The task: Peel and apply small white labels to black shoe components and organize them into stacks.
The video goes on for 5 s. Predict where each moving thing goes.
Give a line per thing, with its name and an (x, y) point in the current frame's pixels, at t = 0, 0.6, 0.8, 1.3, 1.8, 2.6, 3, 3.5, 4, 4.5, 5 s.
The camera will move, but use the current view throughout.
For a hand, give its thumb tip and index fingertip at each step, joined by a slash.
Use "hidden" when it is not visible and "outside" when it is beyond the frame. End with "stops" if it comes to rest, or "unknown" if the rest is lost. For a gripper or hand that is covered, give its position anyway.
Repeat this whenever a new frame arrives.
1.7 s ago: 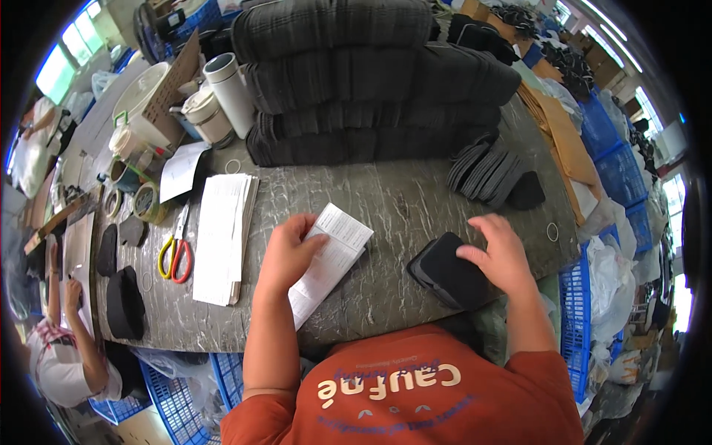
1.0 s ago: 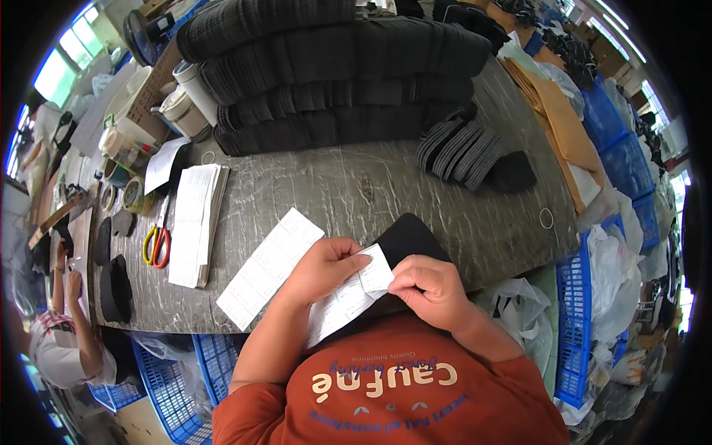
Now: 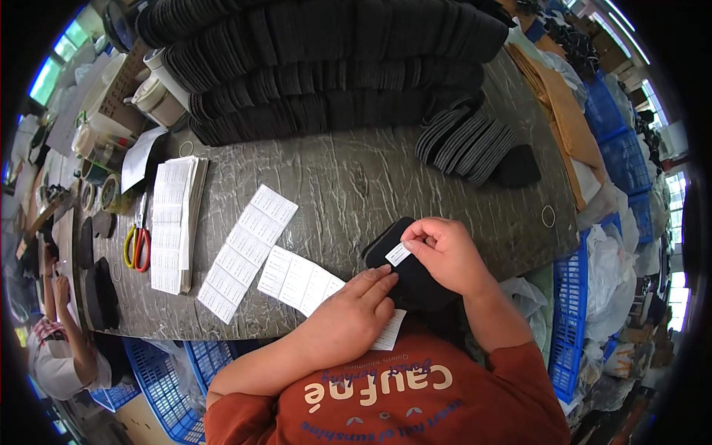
white label backing sheet: (319, 291) (324, 290) (324, 284) (309, 289) (296, 281) (343, 295) (342, 320) (292, 319) (292, 318) (293, 313) (294, 313)
black shoe component: (412, 269) (412, 269) (415, 268) (466, 237) (474, 231) stops
small white label: (397, 254) (396, 248) (398, 245) (456, 219) (462, 213) stops
left hand: (383, 317)/(373, 309) (388, 314)/(379, 304) (394, 304)/(384, 295) (380, 306)/(371, 300) (366, 296)/(359, 292) (325, 272)/(322, 277) (345, 277)/(340, 289) (385, 313)/(375, 306) (383, 310)/(373, 304) (385, 309)/(378, 297) (384, 308)/(377, 297)
right hand: (405, 242)/(406, 242) (403, 242)/(412, 218) (408, 231)/(417, 218) (479, 202)/(484, 196) outside (373, 305)/(384, 271) (366, 305)/(376, 301) (411, 234)/(411, 232) (402, 241)/(402, 239) (405, 240)/(406, 223) (406, 231)/(419, 219)

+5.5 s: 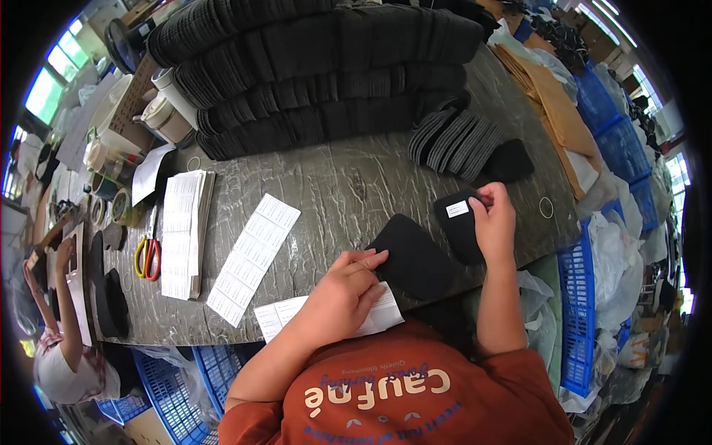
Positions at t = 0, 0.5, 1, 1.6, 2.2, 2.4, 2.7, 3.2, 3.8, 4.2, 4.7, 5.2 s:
white label backing sheet: (296, 315) (355, 317) (298, 320) (300, 316) (298, 316) (296, 312) (372, 307) (383, 296) (285, 315) (398, 310) (294, 330) (293, 330)
black shoe component: (413, 257) (413, 257) (413, 257) (413, 257) (418, 255) (459, 225) stops
small white label: hidden (370, 291) (399, 245) (392, 248) (401, 237) (454, 207) stops
small white label: hidden hidden hidden hidden hidden hidden hidden hidden (357, 302) (410, 234) (394, 250) (393, 248)
left hand: (380, 292)/(373, 288) (372, 279)/(365, 293) (387, 305)/(376, 299) (385, 300)/(380, 291) (376, 304)/(374, 298) (375, 298)/(373, 294) (374, 284)/(368, 280) (372, 292)/(374, 277) (368, 296)/(369, 271) (383, 316)/(379, 308) (382, 310)/(378, 302) (385, 306)/(381, 298)
right hand: (474, 197)/(482, 197) (380, 294)/(384, 288) (406, 235)/(408, 235) (398, 238)/(401, 230) (414, 219)/(425, 217) (462, 198)/(469, 194) (391, 279)/(394, 267) (397, 265)/(395, 263) (363, 297)/(368, 283) (419, 223)/(421, 222) (398, 240)/(402, 240) (398, 240)/(404, 227)

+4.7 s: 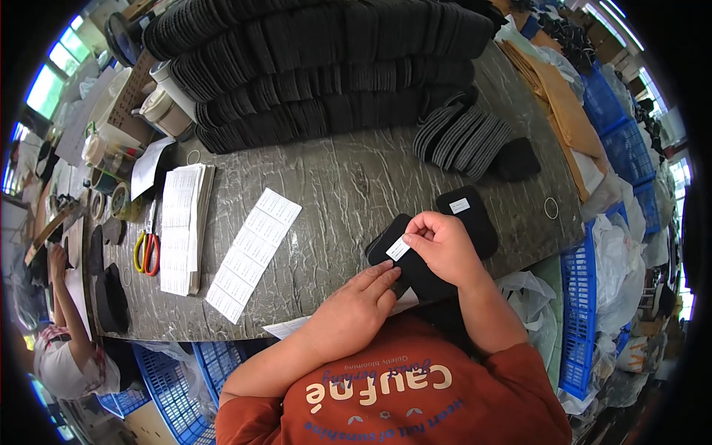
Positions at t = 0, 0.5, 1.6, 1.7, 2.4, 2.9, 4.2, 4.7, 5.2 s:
white label backing sheet: (295, 327) (293, 328) (377, 305) (378, 305) (348, 298) (305, 308) (374, 309) (378, 319) (305, 308)
black shoe component: hidden hidden (422, 254) (422, 254) (422, 254) (422, 254) (463, 226) (470, 221) (470, 221)
small white label: (398, 248) (398, 246) (461, 208) (461, 208) (461, 208) (461, 208) hidden hidden hidden
small white label: hidden hidden hidden hidden (408, 251) (399, 248) (460, 207) stops
left hand: (384, 309)/(380, 301) (388, 305)/(384, 296) (377, 284)/(362, 280) (378, 285)/(362, 277) (351, 267)/(337, 266) (391, 305)/(379, 297) (381, 282)/(374, 280) (388, 299)/(373, 297) (394, 303)/(379, 298)
right hand: (403, 237)/(407, 238) (403, 237)/(409, 224) (381, 312)/(382, 274) (381, 312)/(380, 275) (414, 250)/(420, 248) (404, 237)/(406, 238) (466, 216)/(470, 209) (413, 235)/(418, 235) (401, 238)/(406, 239)

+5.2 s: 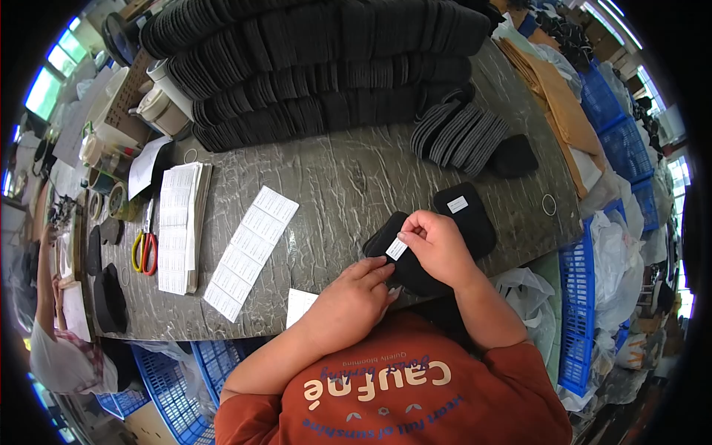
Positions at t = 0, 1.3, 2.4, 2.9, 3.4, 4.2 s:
white label backing sheet: (303, 306) (300, 307) (372, 307) (382, 308) (308, 299) (311, 296)
black shoe component: (411, 264) (440, 236) (470, 217) stops
small white label: (397, 248) (434, 216) (469, 208) stops
small white label: hidden hidden (392, 269) (415, 242) (401, 247) (401, 243)
left hand: (392, 300)/(377, 295) (380, 297)/(374, 288) (378, 270)/(370, 275) (383, 291)/(377, 290) (388, 302)/(383, 293) (388, 298)/(385, 285)
right hand: (398, 235)/(403, 236) (441, 209)/(451, 206) (436, 247)/(440, 239) (419, 241)/(427, 243) (407, 239)/(413, 241) (404, 240)/(415, 221)

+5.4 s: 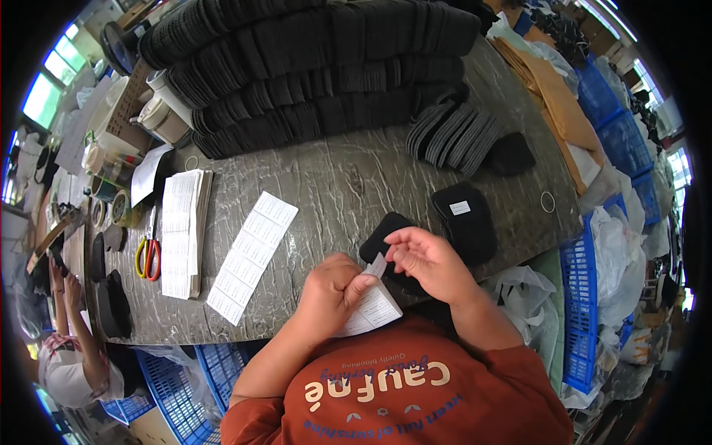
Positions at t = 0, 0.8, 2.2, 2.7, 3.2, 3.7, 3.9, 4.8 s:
white label backing sheet: (369, 309) (372, 322) (369, 317) (369, 304) (361, 295) (358, 280) (355, 271) (372, 309)
black shoe component: (392, 239) (392, 239) (432, 240) (490, 214) stops
black shoe component: hidden hidden (394, 259) (396, 264) (469, 228) (461, 237) stops
small white label: (376, 267) (390, 242) (429, 217) (484, 204) stops
small white label: hidden hidden hidden (392, 246) (465, 217) (443, 230) stops
left hand: (375, 277)/(354, 287) (389, 301)/(372, 294) (372, 298)/(365, 293) (371, 280)/(368, 275) (361, 272)/(352, 274) (348, 271)/(341, 262) (342, 262)/(329, 266) (372, 301)/(366, 293)
right hand: (391, 256)/(388, 249) (397, 232)/(401, 234) (438, 209)/(449, 207) (405, 238)/(409, 234) (459, 226)/(481, 200) (370, 288)/(371, 267) (375, 281)/(378, 260) (395, 239)/(396, 238)

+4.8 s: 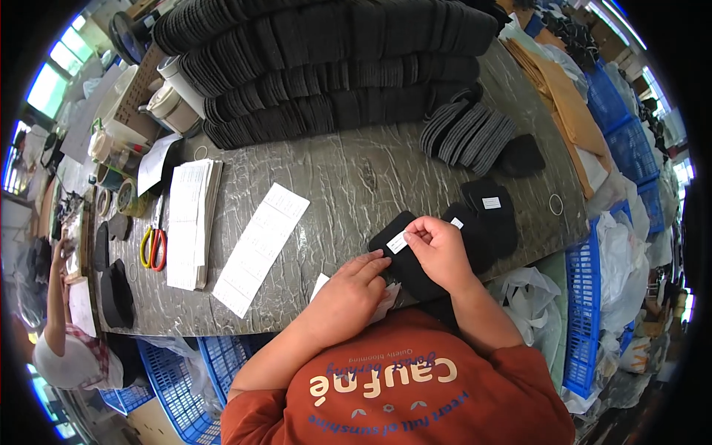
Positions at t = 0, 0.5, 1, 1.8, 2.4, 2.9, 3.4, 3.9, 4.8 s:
black shoe component: (409, 260) (409, 260) (409, 258) (469, 230) (477, 227) (477, 227) (477, 227) (477, 227) hidden
black shoe component: hidden hidden hidden (411, 263) (411, 263) (411, 263) (411, 263) (412, 258) (473, 226)
small white label: (397, 243) (397, 241) (398, 239) (471, 215) (472, 211) (472, 211) (472, 211) (472, 211) hidden
small white label: hidden hidden hidden hidden (408, 239) (397, 250) (397, 246) (405, 241) (469, 208)
right hand: (404, 236)/(406, 235) (405, 235)/(407, 230) (410, 228)/(420, 219) (488, 208)/(494, 207) (415, 238)/(419, 236) (404, 241)/(405, 240) (402, 241)/(414, 219) (421, 226)/(431, 225) (405, 240)/(409, 240)

